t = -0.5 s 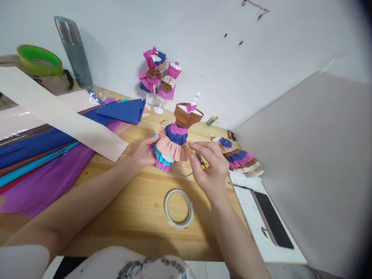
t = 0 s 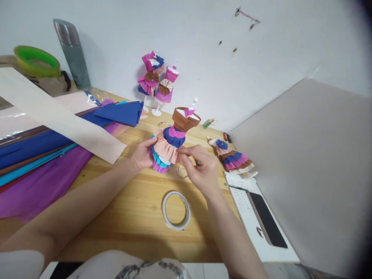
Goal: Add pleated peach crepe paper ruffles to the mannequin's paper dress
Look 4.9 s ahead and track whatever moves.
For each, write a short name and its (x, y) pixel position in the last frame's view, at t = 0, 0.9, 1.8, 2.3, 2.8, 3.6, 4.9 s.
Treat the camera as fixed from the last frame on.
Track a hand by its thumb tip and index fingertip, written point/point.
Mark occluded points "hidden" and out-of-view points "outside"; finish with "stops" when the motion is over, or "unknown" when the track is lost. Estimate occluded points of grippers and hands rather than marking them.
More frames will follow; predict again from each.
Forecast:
mannequin in tiered paper dress with brown bodice: (174, 138) (173, 130) (178, 134) stops
scissors with red and yellow handles: (198, 164) (198, 164) (198, 164) (198, 164) (198, 164) (198, 164) (226, 175)
small peach crepe paper strip: (177, 156) (173, 163) (173, 168) (167, 169) (180, 169) (176, 169) (180, 168)
left hand: (159, 139)/(162, 138) (143, 131)/(162, 132) (160, 139)/(164, 132) (161, 139)/(164, 132) (160, 138)/(164, 133) (163, 157)/(165, 172) (185, 170)/(181, 171)
right hand: (187, 153)/(180, 153) (172, 116)/(180, 97) (174, 159)/(176, 167) (169, 162)/(170, 169) (180, 164)/(181, 168) (177, 166)/(177, 164) (217, 184)/(208, 163)

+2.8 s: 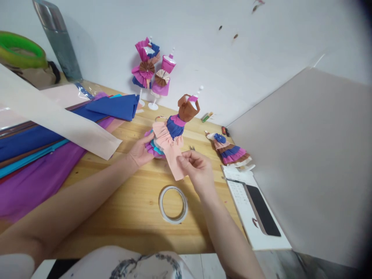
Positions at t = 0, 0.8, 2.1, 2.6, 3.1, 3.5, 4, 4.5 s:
scissors with red and yellow handles: (193, 150) (193, 150) (225, 170) (216, 155) (207, 140) (205, 140) (204, 141) hidden
left hand: (156, 132)/(160, 127) (158, 152)/(161, 167) (181, 165)/(177, 166) (183, 167)/(180, 168) (183, 169)/(181, 169) (182, 169)/(179, 170) stops
right hand: (176, 158)/(177, 162) (173, 161)/(173, 159) (214, 178)/(205, 157) unknown

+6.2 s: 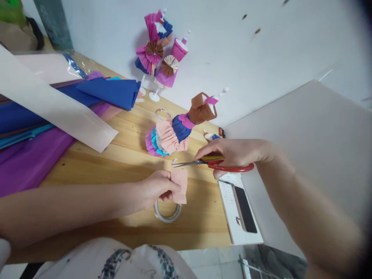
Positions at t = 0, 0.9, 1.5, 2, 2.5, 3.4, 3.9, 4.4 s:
scissors with red and yellow handles: (213, 163) (199, 179) (207, 179) stops
small peach crepe paper strip: (180, 185) (149, 182) (144, 178) stops
left hand: (179, 191)/(177, 189) (143, 176)/(141, 174) (153, 151)/(150, 155) (168, 144)/(177, 147) (169, 141)/(171, 146) (172, 147)/(173, 137) (180, 141)/(175, 143) (172, 137)/(166, 144)
right hand: (213, 180)/(194, 164) (193, 165)/(192, 166) (181, 148)/(180, 146) (183, 147)/(181, 153) (178, 146)/(182, 146) (188, 146)/(188, 150) stops

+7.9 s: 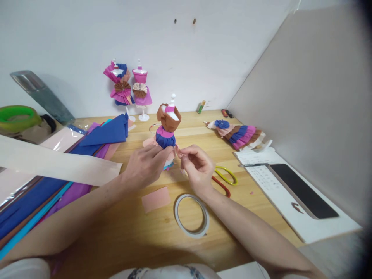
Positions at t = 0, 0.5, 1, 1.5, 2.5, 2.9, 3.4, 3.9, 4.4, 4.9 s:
left hand: (165, 154)/(170, 153) (165, 154)/(172, 150) (164, 157)/(175, 150) (169, 145)/(165, 119) (164, 144)/(165, 128) (166, 146)/(167, 128) (166, 152)/(166, 123) (158, 138)/(162, 125) (156, 138)/(164, 133) (154, 137)/(160, 130)
right hand: (183, 156)/(179, 155) (174, 157)/(169, 156) (174, 158)/(167, 155) (170, 163)/(165, 155) (173, 165)/(163, 158) (173, 167)/(167, 165) (174, 167)/(170, 172) (174, 160)/(169, 161) (168, 149)/(172, 157) (179, 141)/(180, 146)

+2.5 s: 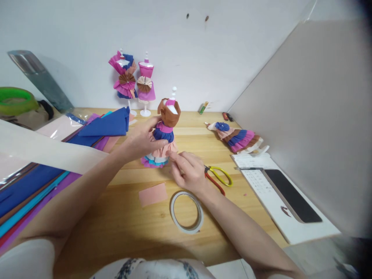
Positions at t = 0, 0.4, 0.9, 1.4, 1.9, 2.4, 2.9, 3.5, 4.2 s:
mannequin in tiered paper dress with brown bodice: (164, 135) (165, 135) (165, 136) (166, 138) (165, 137) (165, 140) (165, 138) (151, 139) (146, 127)
left hand: (166, 140)/(169, 124) (168, 142)/(170, 124) (168, 149)/(170, 120) (161, 133)/(165, 121) (160, 133)/(167, 129) (157, 132)/(163, 126) (149, 119)/(151, 126) outside/(10, 80) (149, 137)/(148, 135)
right hand: (174, 162)/(165, 154) (174, 163)/(168, 161) (174, 164)/(170, 168) (176, 157)/(171, 157) (171, 145)/(174, 153) (183, 138)/(183, 143) (178, 143)/(177, 139) (157, 136)/(157, 121) (136, 125)/(147, 112)

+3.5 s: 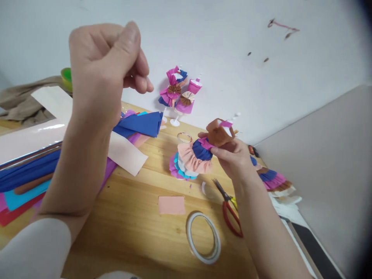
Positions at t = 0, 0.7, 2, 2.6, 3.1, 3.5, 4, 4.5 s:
mannequin in tiered paper dress with brown bodice: (202, 150) (194, 136) (207, 142) (203, 138) (207, 137) (205, 137) (201, 140) (201, 138)
left hand: (144, 28)/(152, 71) (191, 146)/(187, 143) (187, 139)/(190, 137) (184, 137)/(186, 127) (179, 133)/(187, 134) (180, 138)/(182, 131) (180, 139)/(179, 129) (178, 137)/(178, 130)
right hand: (210, 149)/(209, 134) (189, 132)/(198, 123) (210, 135)/(214, 133) (204, 143)/(205, 131) (198, 137)/(202, 136) (195, 139)/(201, 140) (191, 149)/(194, 142) (193, 151)/(195, 148)

